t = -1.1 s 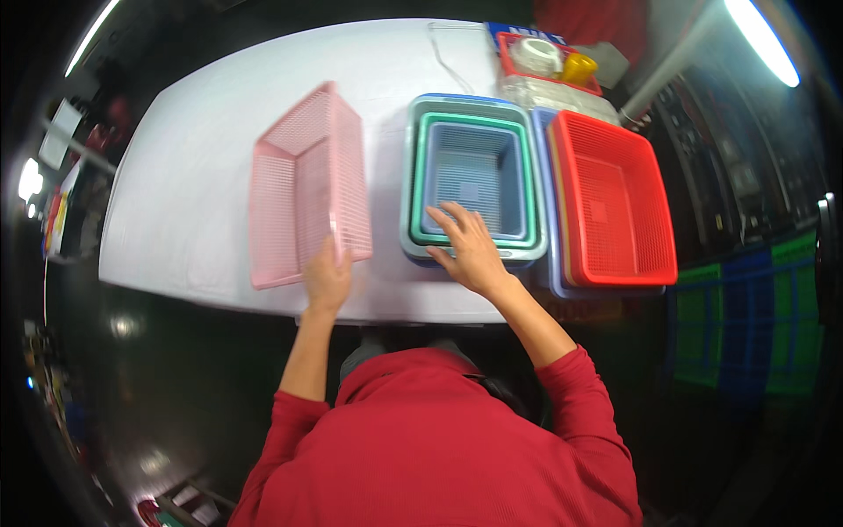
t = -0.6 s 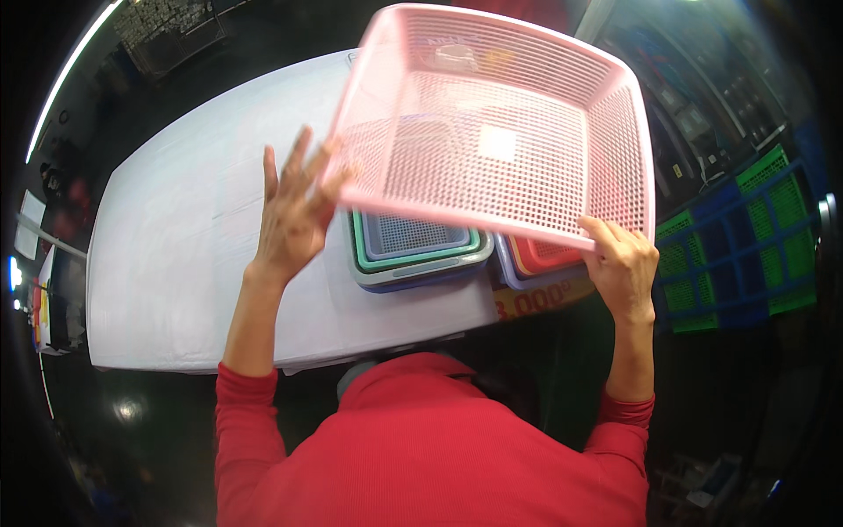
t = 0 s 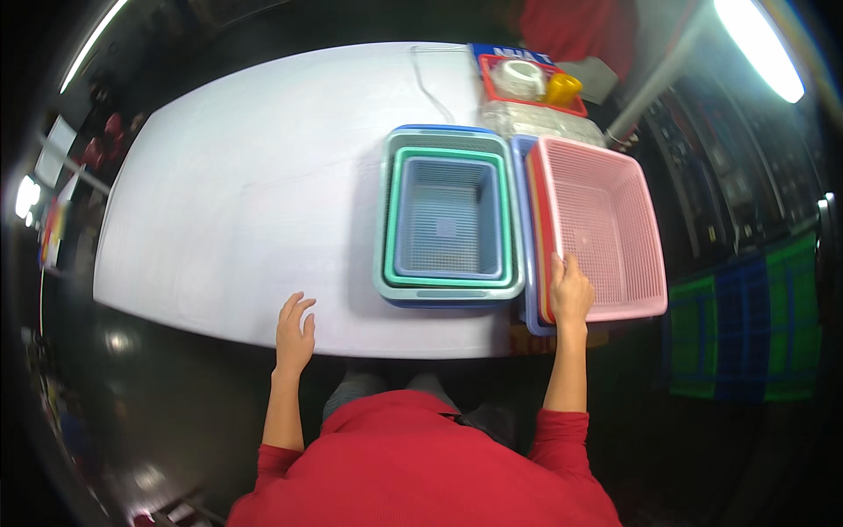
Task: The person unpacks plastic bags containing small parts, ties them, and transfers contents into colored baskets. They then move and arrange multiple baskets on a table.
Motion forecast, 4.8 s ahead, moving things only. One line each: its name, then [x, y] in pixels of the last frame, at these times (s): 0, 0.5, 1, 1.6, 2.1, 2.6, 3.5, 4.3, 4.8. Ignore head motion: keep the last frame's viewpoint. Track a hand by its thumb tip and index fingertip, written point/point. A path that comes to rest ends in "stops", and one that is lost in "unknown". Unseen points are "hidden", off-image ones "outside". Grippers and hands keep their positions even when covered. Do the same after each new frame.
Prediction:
pink perforated plastic basket: [599, 231] [516, 289] [452, 470] [452, 470] [452, 470] [452, 470] [452, 470] [452, 470] hidden
left hand: [310, 318]/[312, 303] [250, 385]/[246, 374] [190, 435]/[187, 428] [214, 465]/[218, 464] [268, 452]/[274, 450] outside outside outside outside
right hand: [554, 256]/[567, 259] [486, 249]/[488, 226] [233, 339]/[234, 332] [85, 367]/[85, 369] unknown

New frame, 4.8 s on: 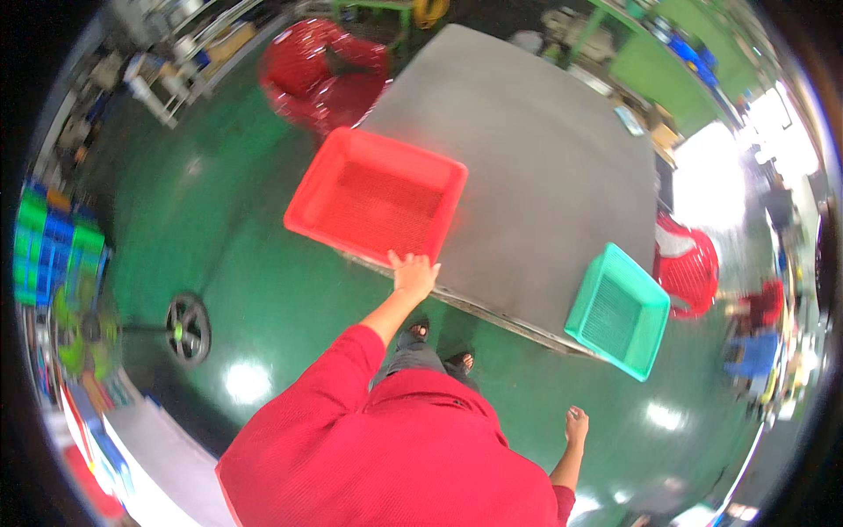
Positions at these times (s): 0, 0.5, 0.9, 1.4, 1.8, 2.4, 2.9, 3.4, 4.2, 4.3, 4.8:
red plastic armchair: [685, 267] [685, 267] [685, 267] [685, 267] [685, 267] [685, 267] [685, 267] [678, 273] [658, 295] [644, 294] [649, 283]
left hand: [435, 266]/[420, 264] [499, 291]/[510, 266] [572, 340]/[581, 325] [598, 342]/[614, 327] [695, 392]/[708, 386] [660, 395]/[664, 382] [644, 312]/[637, 316] [644, 308]/[642, 310] [636, 344]/[626, 345] [642, 341]/[633, 338] [728, 330]/[726, 329]
right hand: [568, 413]/[573, 408] [532, 453]/[533, 449] [536, 486]/[536, 483] [530, 495]/[529, 492] [594, 486]/[593, 484] [630, 478]/[627, 477] [682, 358]/[680, 355] [695, 302]/[695, 294] [697, 323]/[701, 311] [700, 330]/[700, 321] [689, 438]/[689, 436]

